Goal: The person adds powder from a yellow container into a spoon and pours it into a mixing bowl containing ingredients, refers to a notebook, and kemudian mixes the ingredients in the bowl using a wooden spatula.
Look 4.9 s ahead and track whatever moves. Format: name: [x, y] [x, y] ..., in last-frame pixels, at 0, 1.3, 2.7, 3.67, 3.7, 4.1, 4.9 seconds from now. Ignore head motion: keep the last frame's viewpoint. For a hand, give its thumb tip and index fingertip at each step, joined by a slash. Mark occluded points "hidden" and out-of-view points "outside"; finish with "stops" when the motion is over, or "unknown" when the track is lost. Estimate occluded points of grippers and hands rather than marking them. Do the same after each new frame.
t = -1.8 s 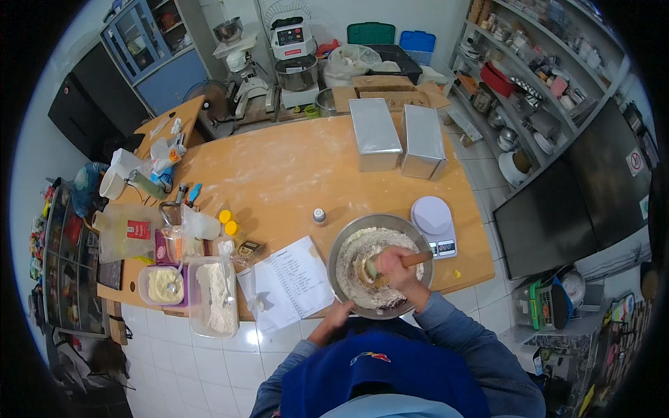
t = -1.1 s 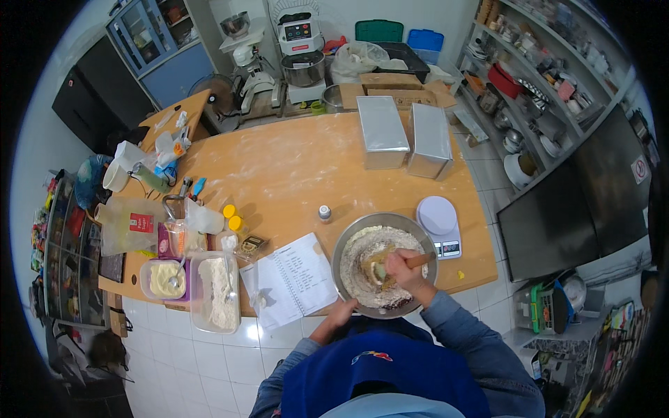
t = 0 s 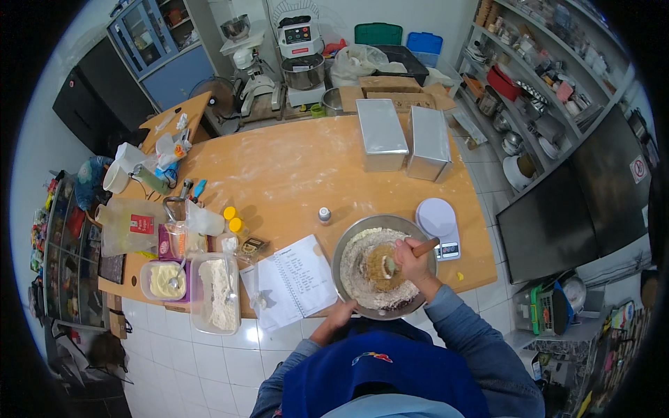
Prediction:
wooden-handled spatula with pale green blade: [412, 254] [424, 248] [417, 244] [421, 238] [419, 241] [432, 231] [406, 258]
right hand: [398, 241]/[404, 258] [433, 227]/[419, 241] [425, 218]/[420, 237] [432, 215]/[428, 236] [429, 218]/[425, 239] [431, 211]/[429, 232] [410, 233]/[412, 252]

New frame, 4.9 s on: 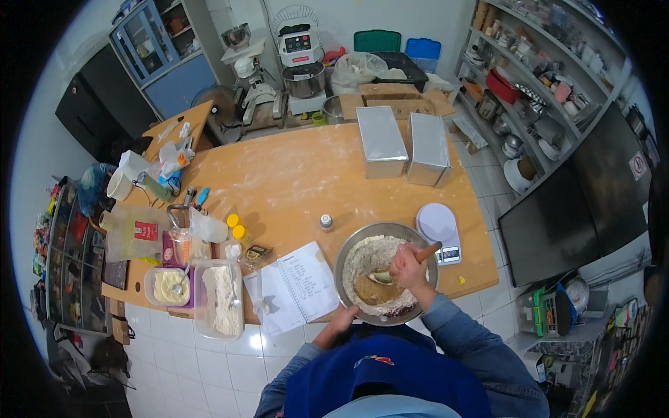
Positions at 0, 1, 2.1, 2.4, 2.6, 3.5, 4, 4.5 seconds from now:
wooden-handled spatula with pale green blade: [408, 263] [407, 263] [415, 252] [427, 241] [412, 253] [414, 249] [413, 250] [413, 258]
right hand: [411, 238]/[414, 257] [400, 245]/[401, 256] [415, 229]/[417, 248] [426, 219]/[427, 240] [407, 230]/[410, 248] [411, 228]/[414, 246] [405, 229]/[407, 244] [402, 239]/[408, 254]

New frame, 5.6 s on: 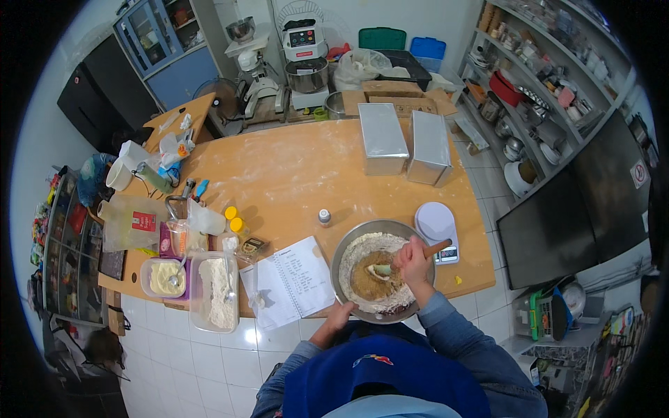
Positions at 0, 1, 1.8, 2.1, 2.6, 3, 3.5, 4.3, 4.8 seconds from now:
wooden-handled spatula with pale green blade: [412, 258] [422, 237] [419, 262] [406, 270] [408, 265] [436, 248] stops
right hand: [414, 236]/[412, 255] [420, 222]/[419, 238] [416, 244]/[416, 262] [403, 250]/[406, 265] [408, 246]/[408, 261] [440, 229]/[436, 245] stops

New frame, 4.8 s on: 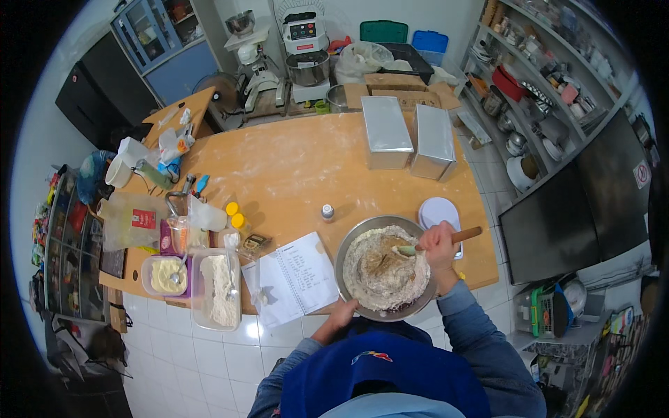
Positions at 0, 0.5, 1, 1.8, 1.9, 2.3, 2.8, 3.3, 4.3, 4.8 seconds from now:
wooden-handled spatula with pale green blade: [439, 241] [425, 264] [438, 242] [437, 245] [427, 252] [443, 260] [415, 254] [423, 264] [459, 233] [439, 261]
right hand: [442, 221]/[437, 241] [428, 242]/[424, 264] [444, 222]/[440, 239] [440, 226]/[435, 242] [435, 233]/[428, 250] [446, 242]/[444, 261] [418, 236]/[418, 252] [425, 246]/[423, 261] [460, 210]/[458, 231] [447, 236]/[440, 252]

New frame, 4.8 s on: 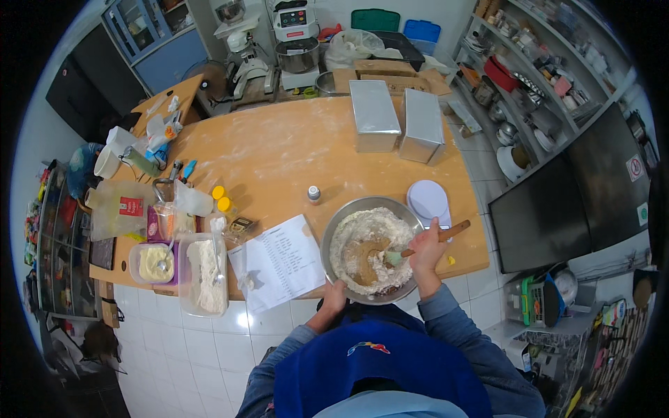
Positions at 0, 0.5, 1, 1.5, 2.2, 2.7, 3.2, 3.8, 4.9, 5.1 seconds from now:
wooden-handled spatula with pale green blade: [429, 242] [406, 237] [417, 252] [417, 229] [422, 234] [423, 221] [423, 218] [399, 215] [416, 193] [403, 217]
right hand: [437, 217]/[430, 233] [408, 214]/[406, 232] [413, 232]/[415, 250] [417, 210]/[416, 226] [424, 216]/[419, 232] [423, 203]/[421, 218] [417, 202]/[419, 219] [403, 195]/[397, 209] [416, 171]/[416, 189] [405, 191]/[401, 204]

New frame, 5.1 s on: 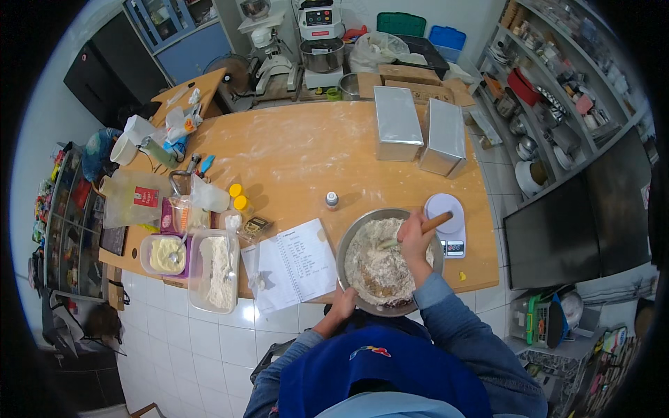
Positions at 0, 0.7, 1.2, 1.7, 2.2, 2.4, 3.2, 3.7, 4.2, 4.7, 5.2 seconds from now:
wooden-handled spatula with pale green blade: [416, 231] [394, 245] [411, 232] [422, 249] [417, 236] [416, 246] [446, 220] [426, 242] [436, 225] [408, 241] [418, 228]
right hand: [420, 205]/[415, 218] [380, 227]/[388, 241] [403, 216]/[408, 233] [410, 231]/[415, 243] [417, 215]/[417, 231] [410, 226]/[412, 242] [446, 200]/[443, 216] [417, 222]/[419, 239] [435, 205]/[434, 221] [389, 225]/[397, 241] [401, 212]/[408, 227]

